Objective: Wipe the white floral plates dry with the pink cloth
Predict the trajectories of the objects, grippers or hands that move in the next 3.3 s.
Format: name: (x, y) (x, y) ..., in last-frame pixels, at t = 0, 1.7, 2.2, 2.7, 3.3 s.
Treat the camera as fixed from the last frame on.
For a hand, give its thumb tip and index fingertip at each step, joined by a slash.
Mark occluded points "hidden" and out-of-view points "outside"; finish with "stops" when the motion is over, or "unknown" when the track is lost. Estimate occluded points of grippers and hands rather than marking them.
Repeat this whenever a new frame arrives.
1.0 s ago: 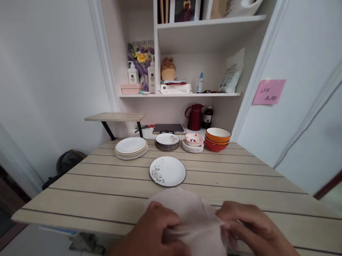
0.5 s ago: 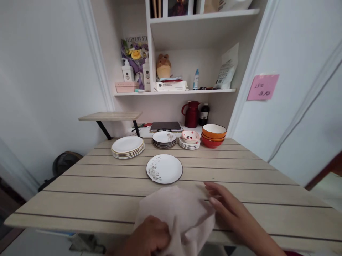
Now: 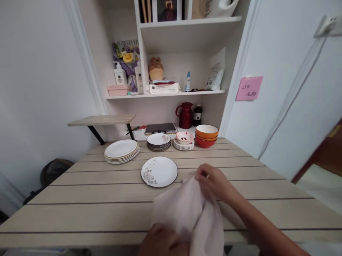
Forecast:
pink cloth: (190, 215) (212, 209) (219, 206) (215, 214) (207, 203)
left hand: (187, 238)/(191, 239) (179, 214)/(183, 215) (170, 212)/(173, 219) (175, 190)/(178, 196) (173, 177)/(172, 175)

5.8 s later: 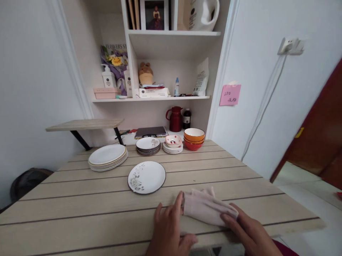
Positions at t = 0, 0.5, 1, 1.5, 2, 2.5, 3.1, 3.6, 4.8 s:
pink cloth: (206, 207) (199, 198) (196, 198) (195, 196) (164, 208) (148, 180) (148, 180) (158, 170) (147, 169)
white floral plate: (146, 178) (146, 178) (146, 178) (146, 178) (146, 178) (146, 178) (146, 180) (156, 170) (150, 173)
left hand: (186, 234)/(182, 196) (185, 210)/(195, 197) (182, 204)/(193, 196) (175, 192)/(170, 180) (152, 197)/(154, 190) (119, 182)/(123, 177) (129, 179)/(128, 173) (133, 163)/(156, 162) (139, 164)/(153, 163)
right hand: (223, 216)/(215, 206) (212, 194)/(211, 186) (209, 227)/(197, 200) (197, 190)/(192, 192) (166, 195)/(165, 183) (161, 160)/(163, 163) (160, 168)/(164, 167) (166, 162)/(168, 159) (157, 181)/(144, 176)

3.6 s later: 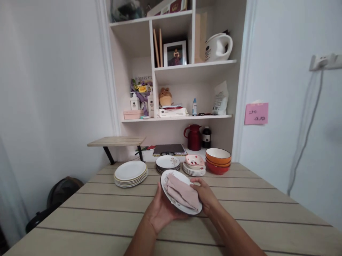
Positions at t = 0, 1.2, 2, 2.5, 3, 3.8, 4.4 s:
pink cloth: (182, 193) (170, 190) (171, 185) (174, 194) (178, 187) (182, 185) (173, 184)
white floral plate: (181, 193) (175, 195) (177, 197) (175, 195) (175, 196) (176, 196) (179, 201)
left hand: (158, 182)/(180, 183) (162, 183)/(176, 184) (167, 185)/(176, 184) (165, 184)/(176, 183) (164, 184)/(175, 183) (163, 184)/(173, 183) (167, 184)/(179, 185)
right hand: (190, 184)/(193, 181) (182, 206)/(167, 198) (177, 204)/(168, 192) (182, 213)/(175, 204) (184, 203)/(180, 194) (187, 198)/(183, 192) (174, 200)/(170, 193)

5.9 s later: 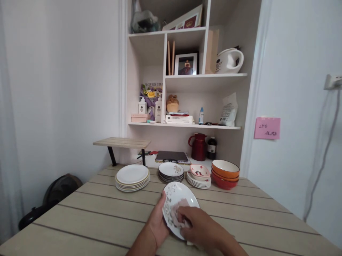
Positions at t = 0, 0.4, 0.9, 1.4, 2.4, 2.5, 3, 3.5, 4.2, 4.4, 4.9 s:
pink cloth: (179, 213) (183, 188) (176, 217) (187, 195) (185, 200) (185, 209) (177, 187) (178, 196) (179, 201) (177, 206) (178, 207)
white floral plate: (181, 208) (182, 212) (182, 205) (183, 212) (182, 213) (181, 212) (180, 214) (171, 204) (173, 205) (175, 206) (175, 207)
left hand: (167, 192)/(181, 194) (168, 192)/(181, 192) (167, 191)/(182, 194) (167, 192)/(181, 193) (168, 192)/(182, 193) (168, 192)/(182, 193) (168, 192)/(180, 193) (159, 191)/(169, 189) (161, 191)/(173, 190) (163, 191)/(175, 191) (163, 190)/(177, 190)
right hand: (186, 232)/(180, 224) (184, 203)/(180, 194) (180, 232)/(173, 222) (189, 206)/(187, 201) (188, 211)/(186, 202) (189, 222)/(186, 213) (180, 206)/(171, 191) (188, 225)/(173, 197) (189, 223)/(176, 204) (183, 229)/(170, 206) (186, 225)/(179, 199)

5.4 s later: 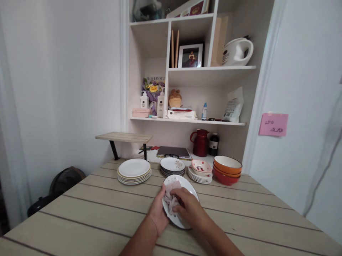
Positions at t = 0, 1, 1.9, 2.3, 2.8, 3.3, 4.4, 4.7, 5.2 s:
pink cloth: (172, 195) (175, 184) (183, 185) (182, 205) (187, 192) (167, 206) (178, 185) (187, 208) (177, 185)
right hand: (178, 209)/(170, 196) (180, 200)/(173, 188) (185, 198)/(181, 187) (187, 221)/(180, 208) (191, 205)/(187, 194) (171, 216)/(165, 205) (180, 199)/(176, 187) (195, 225)/(189, 215) (178, 201)/(173, 188)

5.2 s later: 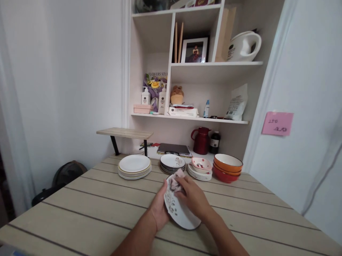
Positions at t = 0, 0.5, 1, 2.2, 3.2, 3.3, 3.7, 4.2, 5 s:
pink cloth: (176, 181) (181, 207) (187, 188) (186, 214) (173, 201) (174, 191) (188, 205) (178, 186) (186, 181)
right hand: (177, 196)/(173, 184) (186, 222)/(180, 211) (188, 198)/(186, 189) (190, 225)/(185, 217) (175, 211)/(171, 202) (175, 201)/(172, 191) (192, 214)/(189, 208) (180, 196)/(178, 186) (185, 195)/(183, 183)

